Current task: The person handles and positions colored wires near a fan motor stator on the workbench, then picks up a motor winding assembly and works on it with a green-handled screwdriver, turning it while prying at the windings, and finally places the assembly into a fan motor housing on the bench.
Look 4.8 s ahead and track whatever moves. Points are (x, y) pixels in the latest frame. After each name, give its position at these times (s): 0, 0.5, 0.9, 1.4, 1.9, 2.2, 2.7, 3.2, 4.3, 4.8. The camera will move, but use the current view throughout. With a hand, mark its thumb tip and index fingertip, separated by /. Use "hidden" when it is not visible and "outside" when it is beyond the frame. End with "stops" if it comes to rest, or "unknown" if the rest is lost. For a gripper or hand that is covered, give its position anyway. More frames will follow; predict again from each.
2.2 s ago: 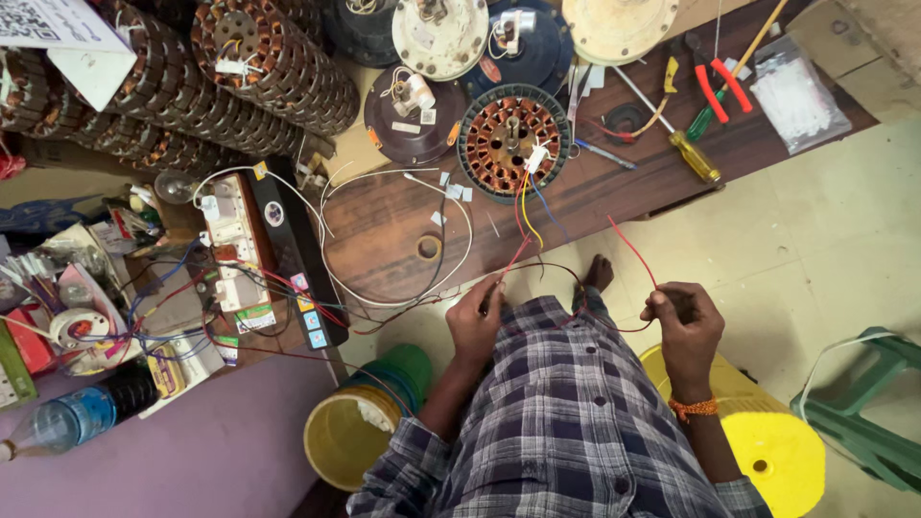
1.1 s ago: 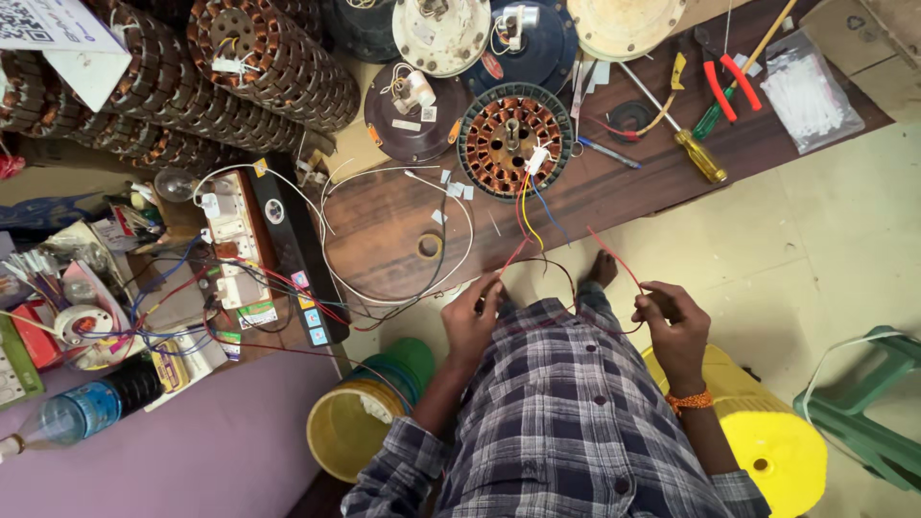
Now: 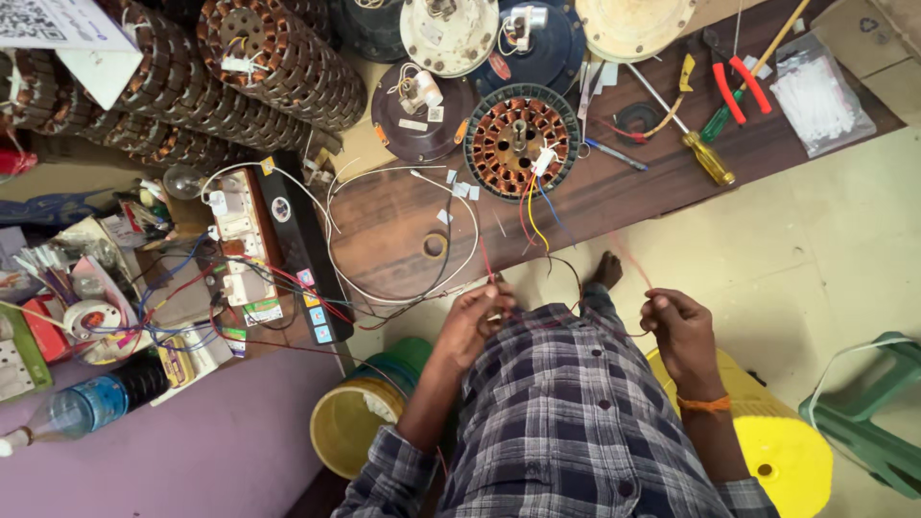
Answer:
red test lead wire: (488, 269) (518, 282) (522, 276) (514, 265) (501, 257) (499, 253) (497, 250) (497, 251) (495, 247) (491, 244)
red test lead wire: (645, 279) (618, 281) (621, 287) (607, 289) (604, 283) (601, 288) (618, 294) (628, 290) (605, 222) (593, 224)
left hand: (497, 282)/(514, 283) (524, 294)/(528, 292) (521, 283)/(516, 275) (507, 278)/(505, 270) (494, 267)/(490, 258) (489, 265)/(488, 253) (487, 263)/(485, 253) (488, 261)/(486, 252) (491, 252)/(486, 244) (487, 250)/(483, 240)
right hand: (653, 288)/(643, 283) (620, 297)/(622, 294) (633, 301)/(631, 295) (623, 304)/(620, 295) (617, 295)/(613, 288) (614, 302)/(609, 292) (630, 309)/(629, 301) (638, 304)/(637, 295) (610, 240)/(609, 221) (600, 243)/(601, 225)

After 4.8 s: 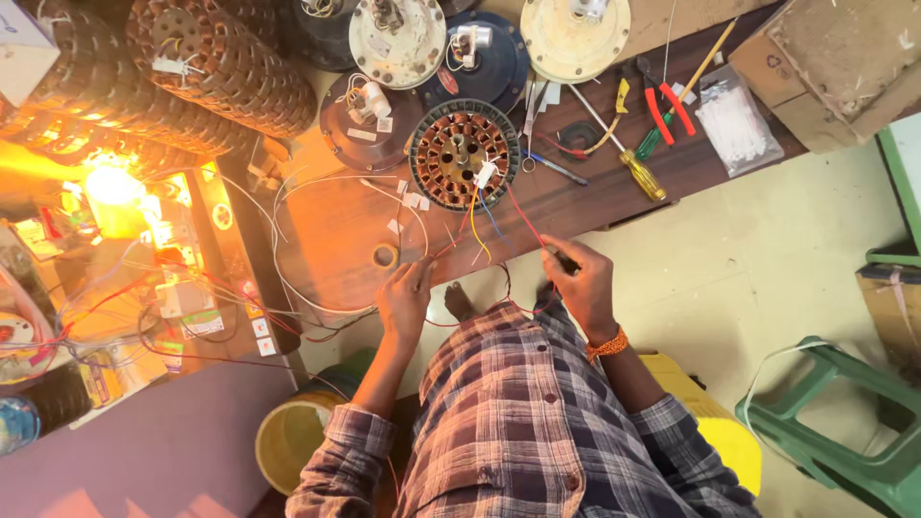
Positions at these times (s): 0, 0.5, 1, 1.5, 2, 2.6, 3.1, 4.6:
red test lead wire: (439, 255) (439, 255) (437, 251) (438, 250) (438, 259) (464, 283) (463, 276) (494, 282)
red test lead wire: (537, 236) (526, 241) (533, 236) (533, 237) (533, 237) (534, 239) (534, 239) (582, 219)
left hand: (435, 260)/(431, 251) (433, 259)/(431, 249) (432, 257)/(428, 247) (431, 256)/(428, 247) (434, 267)/(428, 258) (454, 295)/(453, 287) (455, 291)/(454, 279) (492, 290)/(487, 285)
right hand: (543, 254)/(544, 237) (540, 264)/(538, 247) (542, 258)/(541, 240) (541, 258)/(540, 239) (540, 260)/(539, 239) (540, 259)/(540, 239) (539, 258)/(540, 239) (590, 238)/(588, 220)

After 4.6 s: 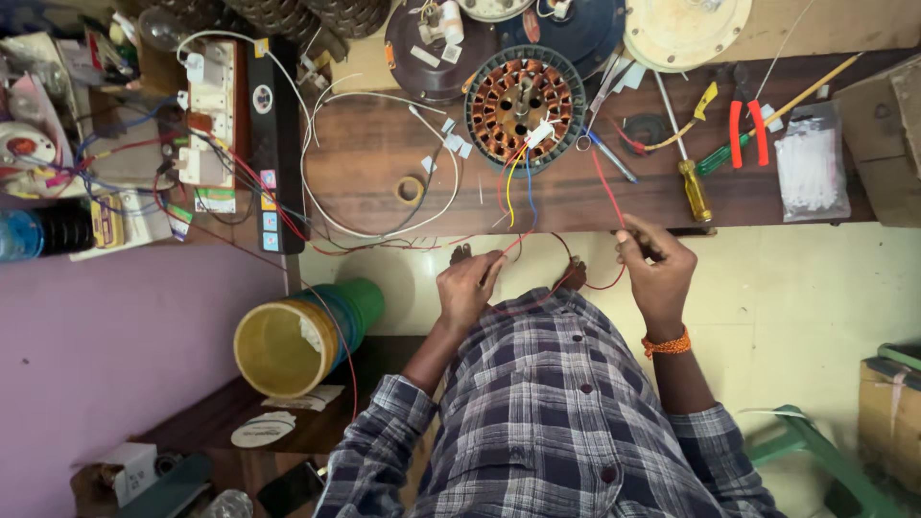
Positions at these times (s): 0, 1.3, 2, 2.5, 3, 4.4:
red test lead wire: (509, 249) (501, 242) (496, 236) (497, 238) (497, 237) (488, 248)
red test lead wire: (619, 214) (594, 213) (581, 211) (599, 204) (588, 203) (606, 208)
left hand: (506, 256)/(502, 250) (499, 247)/(495, 241) (492, 242)/(487, 238) (494, 242)/(488, 237) (494, 242)/(488, 237) (480, 257)/(482, 249)
right hand: (620, 236)/(625, 218) (597, 232)/(600, 214) (586, 230)/(589, 213) (602, 221)/(606, 206) (593, 220)/(597, 204) (608, 227)/(613, 212)

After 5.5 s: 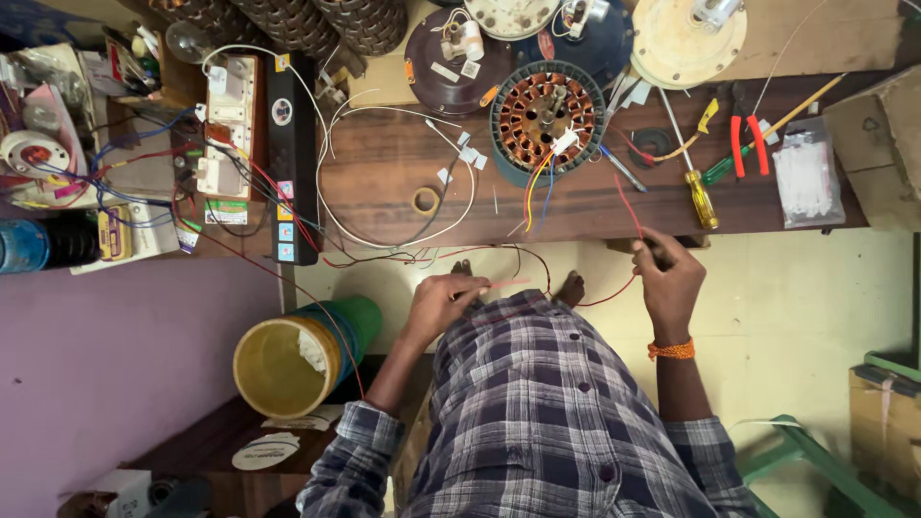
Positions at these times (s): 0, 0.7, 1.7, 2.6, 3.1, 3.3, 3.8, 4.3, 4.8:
red test lead wire: (499, 283) (494, 246) (497, 243) (494, 242) (493, 241) (493, 241) (468, 243) (484, 217) (571, 276)
red test lead wire: (638, 227) (624, 239) (611, 211) (609, 211) (603, 212) (600, 213) (648, 211) (544, 204) (606, 267)
left hand: (482, 289)/(487, 279) (484, 254)/(485, 242) (485, 254)/(487, 242) (481, 254)/(482, 240) (478, 253)/(479, 239) (479, 251)/(480, 237) (462, 259)/(461, 247) (504, 240)/(508, 227) (292, 108)/(282, 112)
right hand: (636, 241)/(642, 226) (627, 258)/(632, 243) (614, 228)/(618, 211) (610, 227)/(616, 210) (604, 229)/(610, 212) (601, 228)/(608, 210) (646, 230)/(646, 221) (542, 229)/(540, 229) (753, 220)/(756, 226)

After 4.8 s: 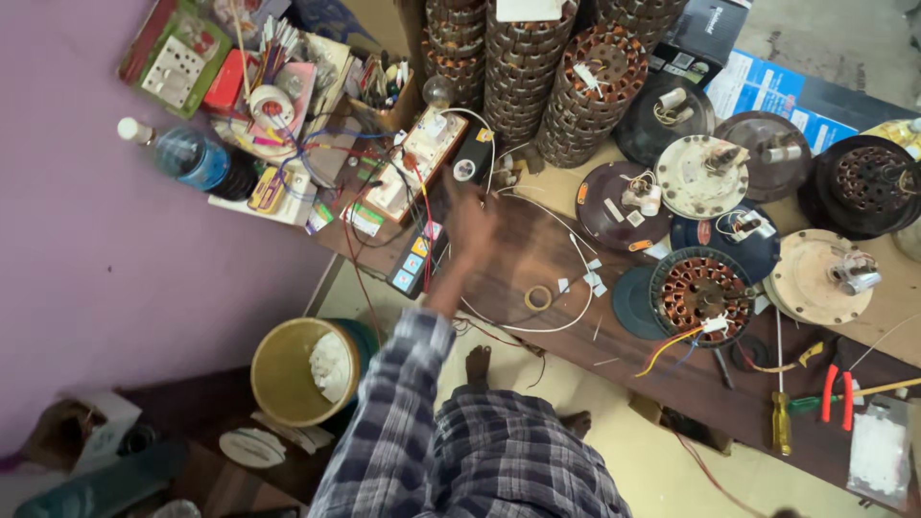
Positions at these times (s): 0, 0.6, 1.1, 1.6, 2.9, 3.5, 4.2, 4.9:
red test lead wire: (665, 439) outside (659, 470) (538, 404) hidden hidden hidden hidden
red test lead wire: (699, 447) outside (673, 475) (544, 403) hidden hidden hidden hidden
copper-wound fan stator with shaft and colored leads: (702, 296) (702, 296) (702, 296) (702, 296) (705, 298) (778, 367) (768, 338) (758, 361)
left hand: (497, 181)/(483, 177) (484, 162)/(462, 154) (545, 323)/(546, 315) (442, 447)/(441, 438) (731, 307)/(743, 287) (833, 479)/(841, 418) (775, 353)/(759, 316) (774, 372)/(767, 336)
right hand: (849, 474)/(849, 480) outside (689, 465)/(689, 471) (533, 409)/(526, 395) (851, 464)/(830, 450) (851, 377)/(793, 343) (802, 350)/(782, 317) (780, 373)/(785, 346)

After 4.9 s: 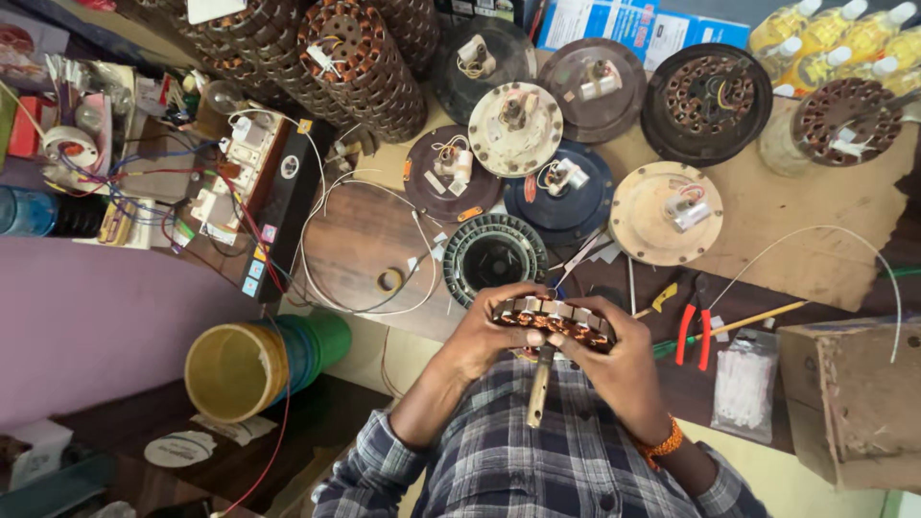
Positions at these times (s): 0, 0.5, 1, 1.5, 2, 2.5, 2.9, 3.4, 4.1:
copper-wound fan stator with shaft and colored leads: (551, 325) (459, 341) (449, 385) (428, 358) (539, 421) (521, 362) (534, 370) (541, 352) (541, 347)
green-handled screwdriver: (905, 272) (905, 272) (905, 272) (905, 272) outside outside (759, 371) (661, 381) (656, 379)
left hand: (541, 340)/(548, 300) (440, 337)/(449, 310) (436, 387)/(450, 344) (447, 313)/(435, 261) (530, 419)/(508, 342) (514, 361)/(516, 326) (527, 360)/(537, 330) (532, 343)/(533, 317) (534, 343)/(529, 310)
right hand: (553, 339)/(563, 309) (668, 320)/(665, 307) (678, 326)/(671, 317) (856, 351)/(846, 348) unknown

